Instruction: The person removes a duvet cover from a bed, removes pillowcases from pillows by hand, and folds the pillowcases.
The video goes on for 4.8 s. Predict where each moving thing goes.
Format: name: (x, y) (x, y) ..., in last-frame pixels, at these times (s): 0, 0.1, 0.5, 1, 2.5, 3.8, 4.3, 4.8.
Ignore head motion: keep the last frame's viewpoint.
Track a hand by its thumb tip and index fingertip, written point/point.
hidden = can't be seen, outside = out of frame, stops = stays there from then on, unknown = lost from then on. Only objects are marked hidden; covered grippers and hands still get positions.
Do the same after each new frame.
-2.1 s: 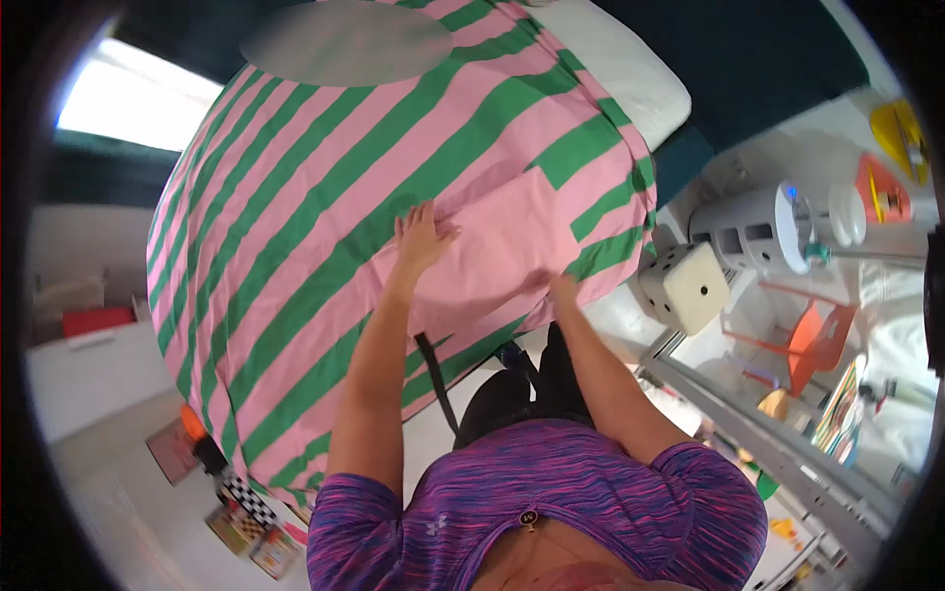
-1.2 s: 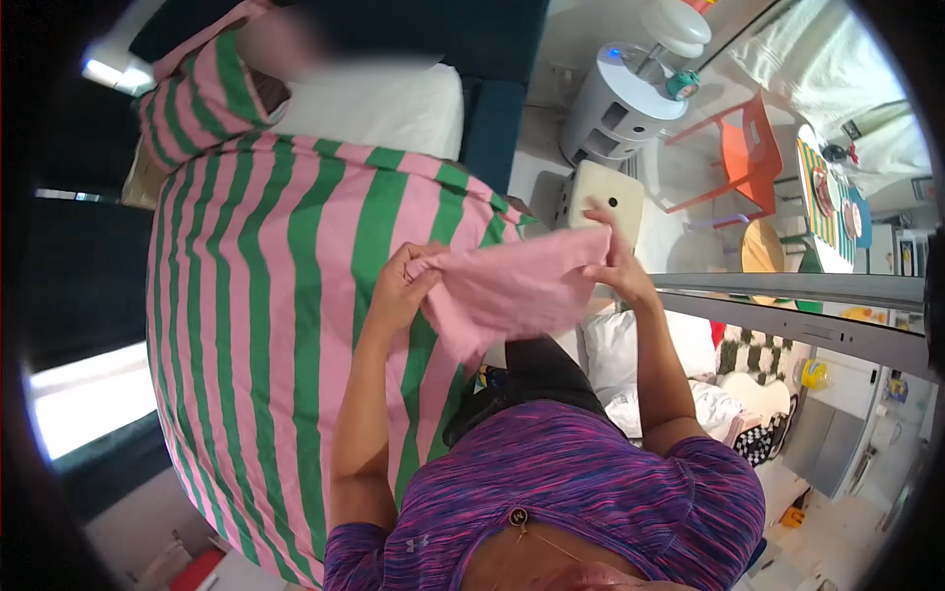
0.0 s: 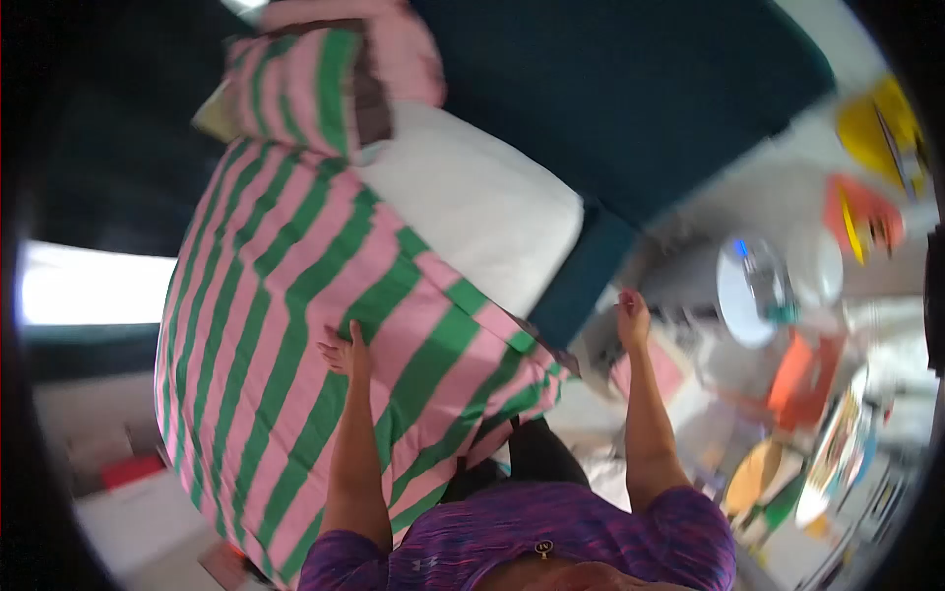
pink and green striped pillowcase with brown back: (303, 92) (303, 92) (303, 92) (239, 128) outside (323, 499) (351, 511) (344, 487)
plain white pillow: hidden hidden hidden hidden hidden (198, 566) (221, 573) (303, 557)
left hand: (354, 319)/(321, 321) (333, 316)/(315, 335) (352, 312)/(326, 333) (350, 308)/(325, 328) unknown
right hand: (620, 292)/(620, 285) (560, 246)/(557, 237) (345, 88)/(357, 87) (181, 114)/(194, 120) outside outside outside (459, 526)/(457, 519)

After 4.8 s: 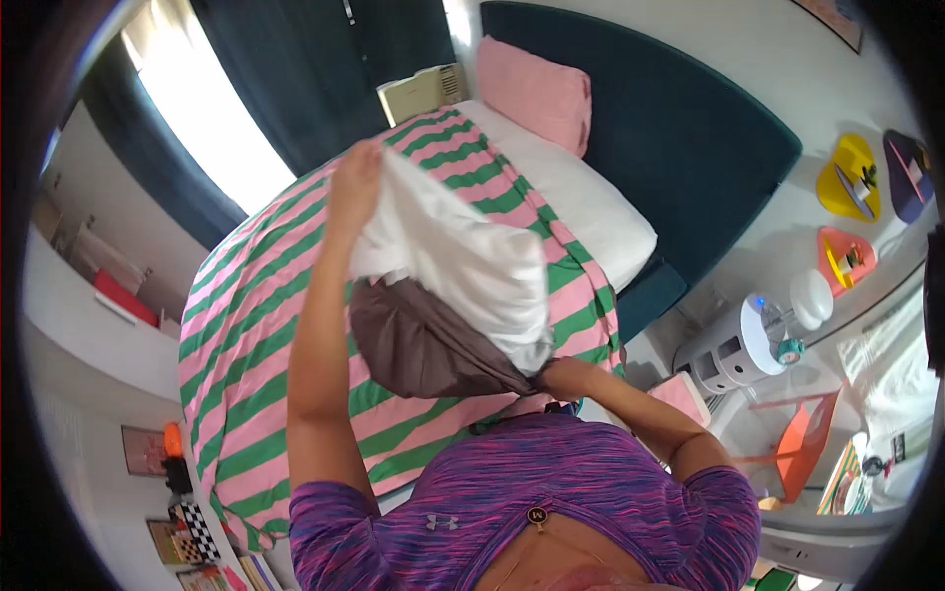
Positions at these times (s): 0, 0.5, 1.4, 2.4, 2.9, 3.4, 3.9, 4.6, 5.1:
pink and green striped pillowcase with brown back: (425, 347) (472, 349) (428, 330) (427, 333) (429, 351) (446, 370) (446, 362) (433, 287) (436, 259)
plain white pillow: (458, 263) (433, 310) (442, 210) (561, 311) (573, 319) (648, 475) (610, 498) (655, 541) (634, 537)
left hand: (373, 143)/(371, 146) (501, 267)/(492, 258) (565, 323)/(561, 310) (504, 289)/(498, 282) (371, 266)/(364, 266) (359, 221)/(368, 223) (363, 156)/(361, 158) (358, 166)/(354, 165) (356, 98)/(345, 85)
right hand: (542, 387)/(540, 383) (525, 268)/(521, 245) (515, 76)/(516, 59) (518, 332)/(543, 295) (531, 371)/(532, 350) (601, 497)/(607, 481) (609, 561)/(621, 549) (662, 558)/(668, 544) (669, 550)/(694, 537)

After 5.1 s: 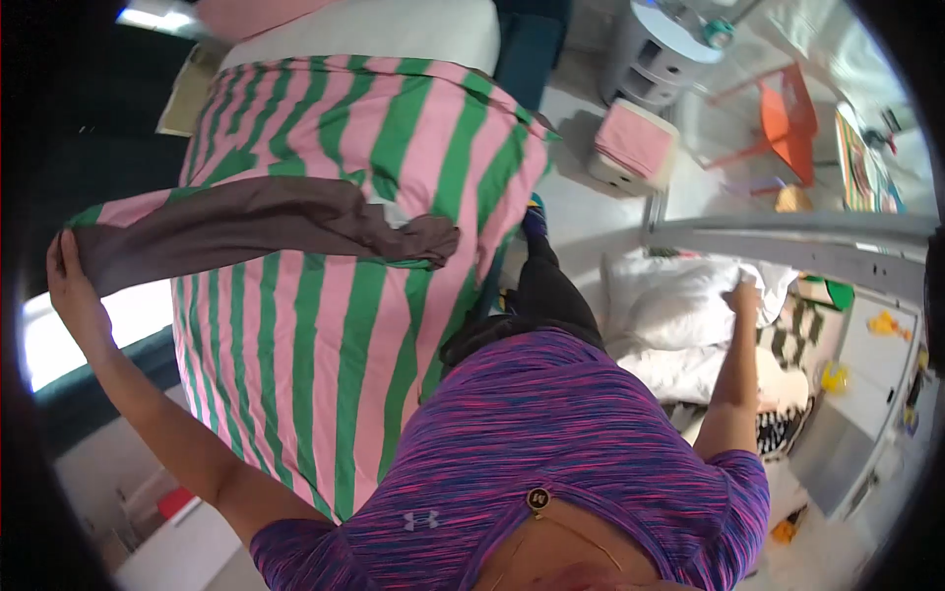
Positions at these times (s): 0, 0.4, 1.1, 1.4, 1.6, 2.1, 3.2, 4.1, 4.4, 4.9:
pink and green striped pillowcase with brown back: (258, 219) (256, 288) (328, 311) (424, 300) (437, 342) (410, 157) (336, 8) (399, 93) (388, 87) (398, 96)
plain white pillow: (687, 295) (678, 321) stops
right hand: (729, 291)/(744, 266) (436, 175)/(433, 162) (493, 164)/(481, 161) (704, 209)/(693, 141) (755, 296)/(741, 247) (443, 62)/(463, 75) outside (455, 10)/(444, 0) (427, 5)/(434, 9) (414, 50)/(408, 59)

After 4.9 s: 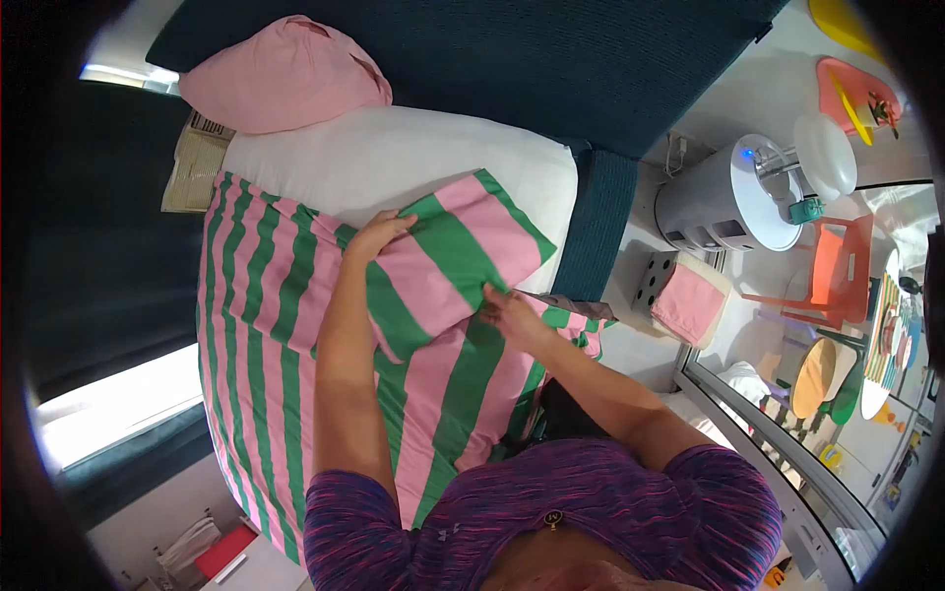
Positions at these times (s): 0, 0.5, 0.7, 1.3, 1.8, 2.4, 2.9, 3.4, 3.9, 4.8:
pink and green striped pillowcase with brown back: (450, 262) (469, 160) (483, 237) (667, 284) (684, 302) stops
plain pink pillowcase: (288, 78) (288, 78) (288, 78) (288, 78) (288, 78) (288, 78) (262, 89) (382, 322) (405, 312) (394, 312)
left hand: (418, 215)/(412, 213) (409, 190)/(398, 181) (448, 259)/(436, 260) (444, 247)/(427, 236) (397, 252)/(369, 233) (350, 280)/(321, 287) (361, 281)/(331, 288) (285, 421)/(284, 389) (486, 473)/(486, 468) (467, 508)/(460, 503)
right hand: (487, 281)/(477, 286) (543, 204)/(542, 201) (547, 247)/(567, 239) (704, 289)/(705, 272) (741, 319)/(761, 316) (407, 96)/(401, 83) (249, 73)/(265, 60) (428, 496)/(415, 487) (498, 456)/(475, 443) (455, 446)/(446, 435)

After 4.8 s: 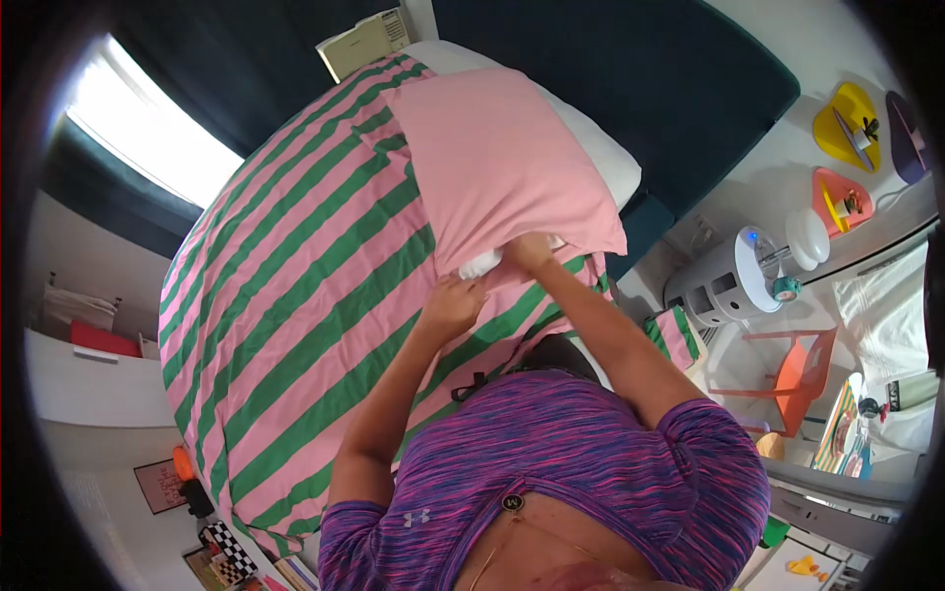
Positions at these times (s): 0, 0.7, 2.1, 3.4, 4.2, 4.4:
plain pink pillowcase: (502, 165) (562, 145) (385, 227) (482, 178) (436, 97) (427, 82)
white pillow with printed logos: (480, 264) (323, 20) (326, 57) (439, 11) outside outside
left hand: (484, 295)/(476, 293) (321, 55)/(285, 30) (264, 47)/(258, 36) (367, 79)/(351, 73) unknown
right hand: (503, 245)/(501, 235) outside (498, 112)/(485, 71) outside unknown

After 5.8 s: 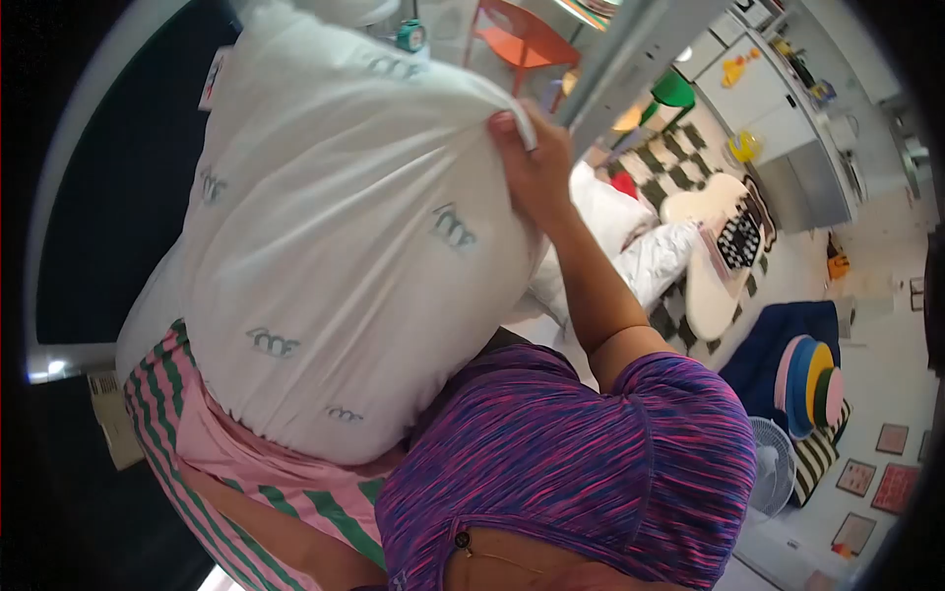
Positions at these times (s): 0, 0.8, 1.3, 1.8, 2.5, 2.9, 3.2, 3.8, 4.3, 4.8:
plain pink pillowcase: (251, 451) (436, 298) (469, 270) (456, 318) (363, 349) (352, 345) (295, 368) (311, 505) (390, 499) (348, 525)
white pillow with printed logos: (354, 244) (667, 170) (710, 200) (668, 208) (779, 175) (742, 198) (659, 218) (623, 262) stops
left hand: (211, 472)/(213, 467) (336, 262)/(350, 261) (344, 280)/(356, 266) (361, 335)/(359, 341) (243, 309)/(249, 306) (171, 278)/(179, 266) unknown
right hand: (490, 112)/(491, 114) (816, 163)/(804, 155) (867, 231)/(850, 202) unknown

